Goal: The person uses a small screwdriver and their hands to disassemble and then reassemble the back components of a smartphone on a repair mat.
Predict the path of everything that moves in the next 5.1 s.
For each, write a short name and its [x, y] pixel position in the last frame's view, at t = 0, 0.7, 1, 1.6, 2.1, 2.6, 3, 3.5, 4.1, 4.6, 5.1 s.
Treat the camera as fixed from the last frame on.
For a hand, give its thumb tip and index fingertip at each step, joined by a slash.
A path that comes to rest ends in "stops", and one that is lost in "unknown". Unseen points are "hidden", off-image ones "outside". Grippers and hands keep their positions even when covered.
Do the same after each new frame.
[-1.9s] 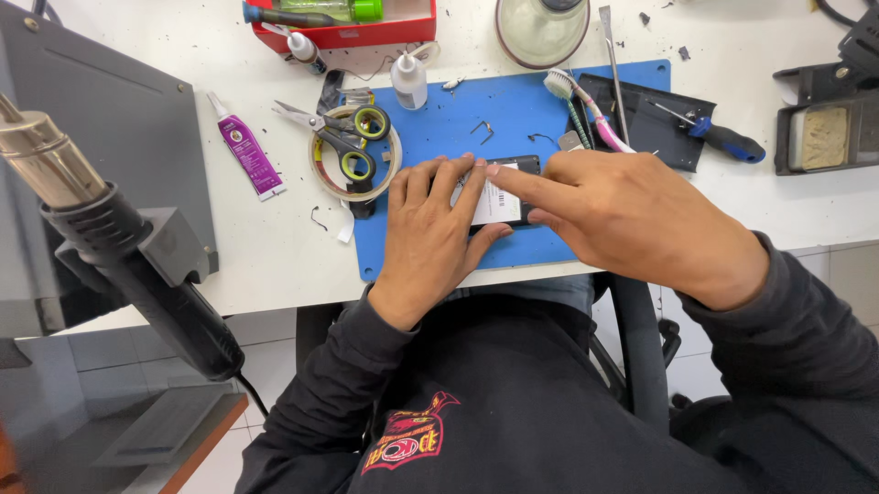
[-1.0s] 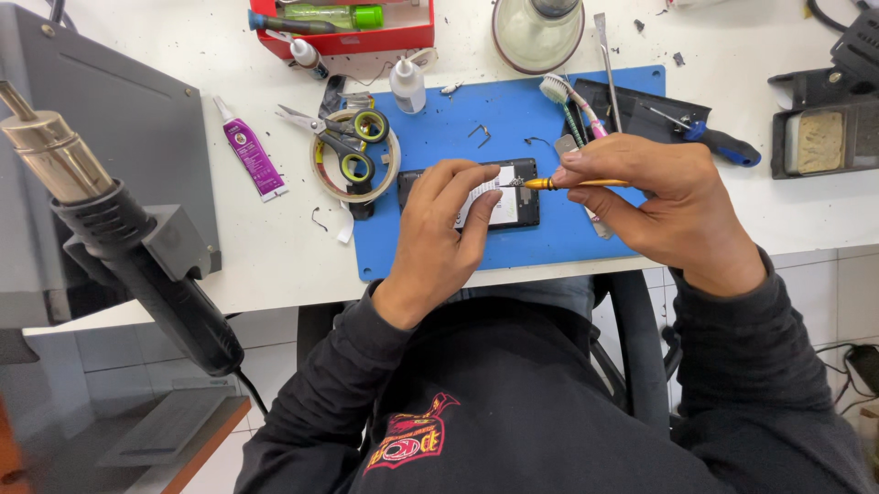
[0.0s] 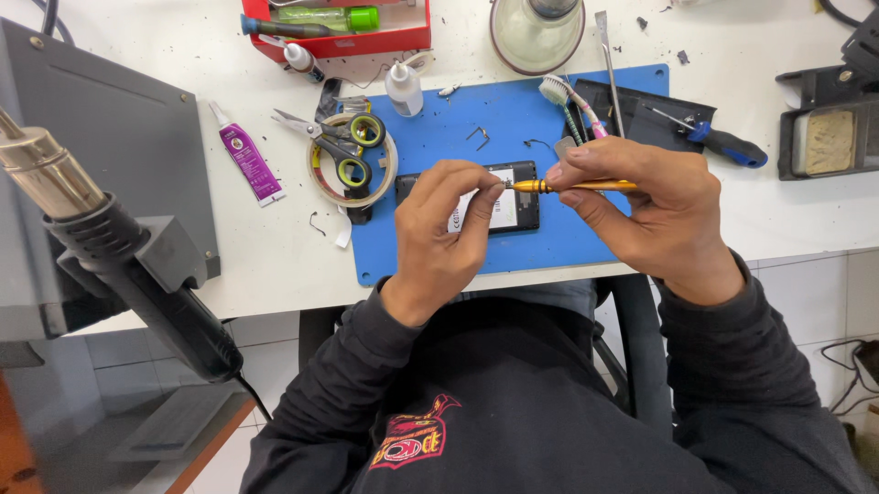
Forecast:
gold precision screwdriver: [566, 185] [572, 182] [573, 185] [575, 188] [593, 182] [586, 198] [579, 214] [572, 220] hidden hidden hidden
left hand: [493, 185]/[493, 187] [473, 172]/[489, 182] [475, 175]/[490, 187] [480, 180]/[496, 183] [516, 224]/[502, 180] [517, 224]/[500, 174] [515, 224]/[499, 174] [514, 224]/[501, 174] [515, 224]/[499, 173] [516, 224]/[499, 174] [499, 228]/[501, 175]
right hand: [562, 193]/[573, 156] [572, 190]/[587, 164] [572, 189]/[584, 166] [571, 193]/[592, 161] [591, 188]/[579, 145] [587, 203]/[563, 161] [583, 219]/[550, 182] [571, 223]/[537, 187] [549, 226]/[557, 218] [551, 223]/[549, 217] [550, 224]/[544, 215]

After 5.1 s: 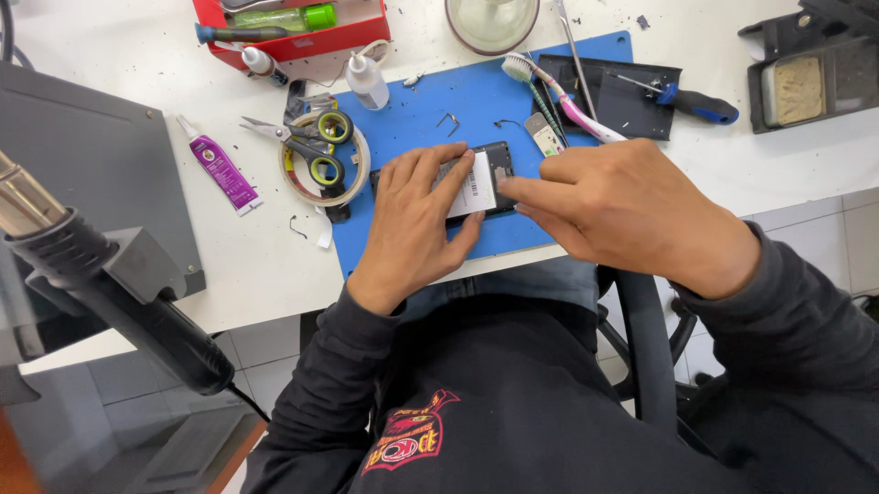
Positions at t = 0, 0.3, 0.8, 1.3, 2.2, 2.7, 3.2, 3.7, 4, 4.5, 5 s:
gold precision screwdriver: hidden hidden hidden hidden [548, 190] [525, 171] [510, 178] stops
left hand: [477, 213]/[473, 159] [486, 203]/[471, 160] [469, 191]/[471, 155] [469, 195]/[472, 155] [471, 187]/[467, 149] [450, 183]/[460, 167] [442, 174]/[443, 179] [422, 166]/[438, 171] [418, 164]/[437, 170] [418, 169]/[437, 177] [420, 172]/[437, 181]
right hand: [525, 201]/[518, 192] [523, 196]/[516, 189] [529, 196]/[480, 172] [523, 200]/[497, 165] [538, 204]/[506, 153] [520, 181]/[525, 122] [501, 187]/[502, 149] [504, 184]/[512, 151] [509, 179]/[521, 144] stops

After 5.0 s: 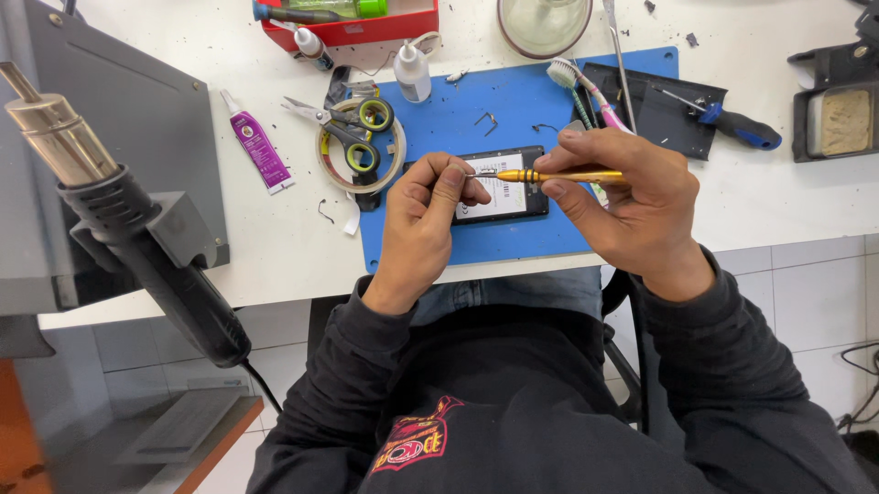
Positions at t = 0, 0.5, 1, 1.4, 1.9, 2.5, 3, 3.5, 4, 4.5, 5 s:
gold precision screwdriver: [552, 176] [558, 175] [570, 173] [579, 196] [577, 202] [559, 209] hidden hidden hidden hidden [553, 203]
left hand: [456, 168]/[471, 178] [460, 171]/[473, 180] [465, 179]/[473, 164] [485, 208]/[475, 177] [487, 208]/[475, 175] [485, 208]/[475, 177] [485, 207]/[475, 176] [471, 207]/[474, 177] stops
right hand: [547, 182]/[564, 142] [548, 176]/[570, 129] [562, 176]/[583, 123] [575, 204]/[552, 164] [575, 205]/[555, 175] [567, 213]/[541, 184] [544, 209]/[574, 208] [549, 199]/[559, 209] [543, 209]/[525, 194] [545, 210]/[521, 190] [557, 209]/[523, 174]

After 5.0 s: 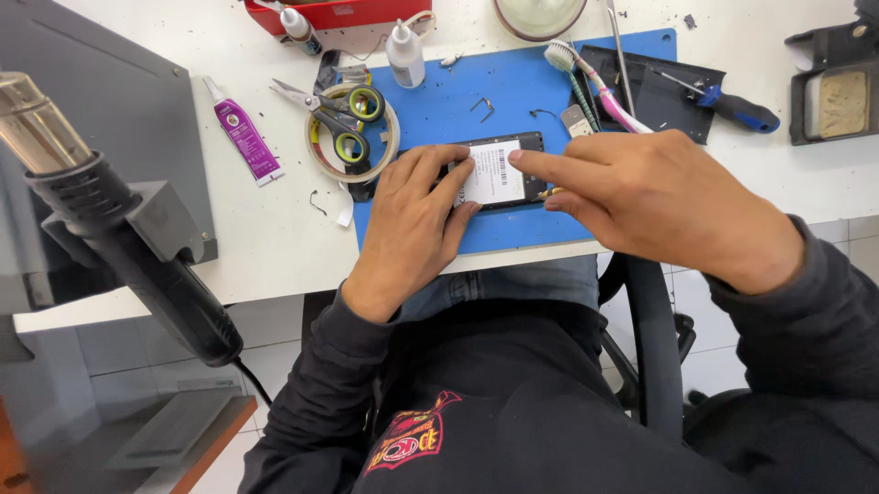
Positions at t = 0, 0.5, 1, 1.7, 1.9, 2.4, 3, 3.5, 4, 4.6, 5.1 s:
gold precision screwdriver: [552, 192] [551, 166] [546, 168] [537, 170] [534, 169] [529, 169] [538, 176] [538, 177] [564, 169] [562, 189] [558, 193]
left hand: [472, 201]/[470, 168] [477, 182]/[479, 167] [472, 173]/[474, 178] [464, 181]/[463, 177] [465, 175]/[464, 176] [459, 170]/[462, 171] [434, 162]/[453, 186] [440, 167]/[450, 191] [450, 172]/[447, 187] [468, 191]/[461, 158] [469, 192]/[461, 158]
right hand: [557, 198]/[521, 163] [544, 177]/[546, 143] [538, 178]/[543, 132] [527, 177]/[538, 133] [526, 175]/[535, 131] [519, 175]/[532, 140] [534, 179]/[549, 151] [532, 179]/[547, 152] [556, 173]/[573, 136] [556, 196]/[536, 163] [552, 198]/[535, 168]

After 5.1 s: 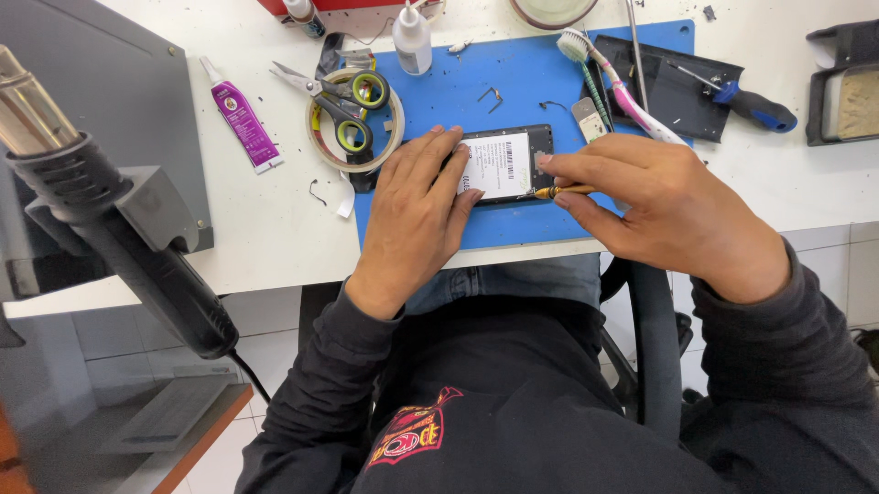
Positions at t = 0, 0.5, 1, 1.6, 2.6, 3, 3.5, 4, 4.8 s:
black smartphone with white label: [481, 169] [479, 169] [477, 170] [490, 172] [503, 172] stops
left hand: [473, 186]/[466, 150] [475, 186]/[465, 151] [442, 179]/[464, 146] [479, 210]/[470, 149] [466, 214]/[455, 140] [457, 220]/[454, 137] [455, 223]/[451, 136] [459, 225]/[453, 136] [463, 225]/[454, 137]
right hand: [560, 195]/[543, 163] [532, 203]/[536, 189] [537, 194]/[510, 185] [555, 195]/[531, 191] [560, 199]/[557, 190] [564, 200]/[527, 182] [556, 205]/[554, 192] [568, 208]/[517, 156] [558, 198]/[518, 187]

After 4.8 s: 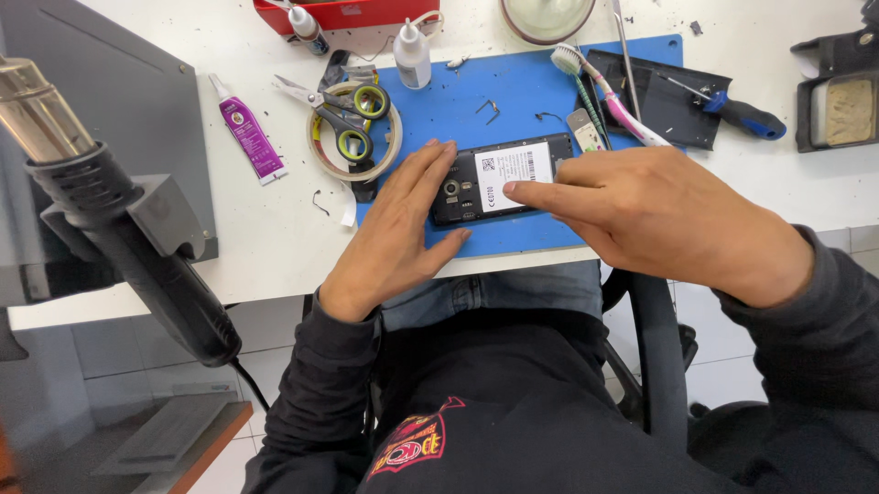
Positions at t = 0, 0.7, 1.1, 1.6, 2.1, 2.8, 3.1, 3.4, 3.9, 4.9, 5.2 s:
gold precision screwdriver: [569, 188] [585, 175] [557, 166] [553, 162] [558, 163] [555, 164] [552, 164] [551, 165] [560, 169] [538, 202] hidden
left hand: [464, 232]/[454, 147] [465, 202]/[455, 144] [485, 189]/[489, 179] [474, 177]/[475, 182] [464, 169]/[470, 177] [445, 168]/[460, 176] [452, 169]/[467, 178] [451, 170]/[466, 179] [439, 174]/[455, 158] [469, 215]/[448, 165] [467, 217]/[448, 164]
right hand: [556, 204]/[517, 193] [576, 187]/[568, 130] [546, 174]/[551, 119] [543, 168]/[557, 110] [549, 170]/[568, 112] [548, 169]/[573, 115] [543, 171]/[565, 117] [539, 171]/[562, 116] [548, 174]/[573, 126] [530, 208]/[510, 177] [513, 211]/[524, 208]

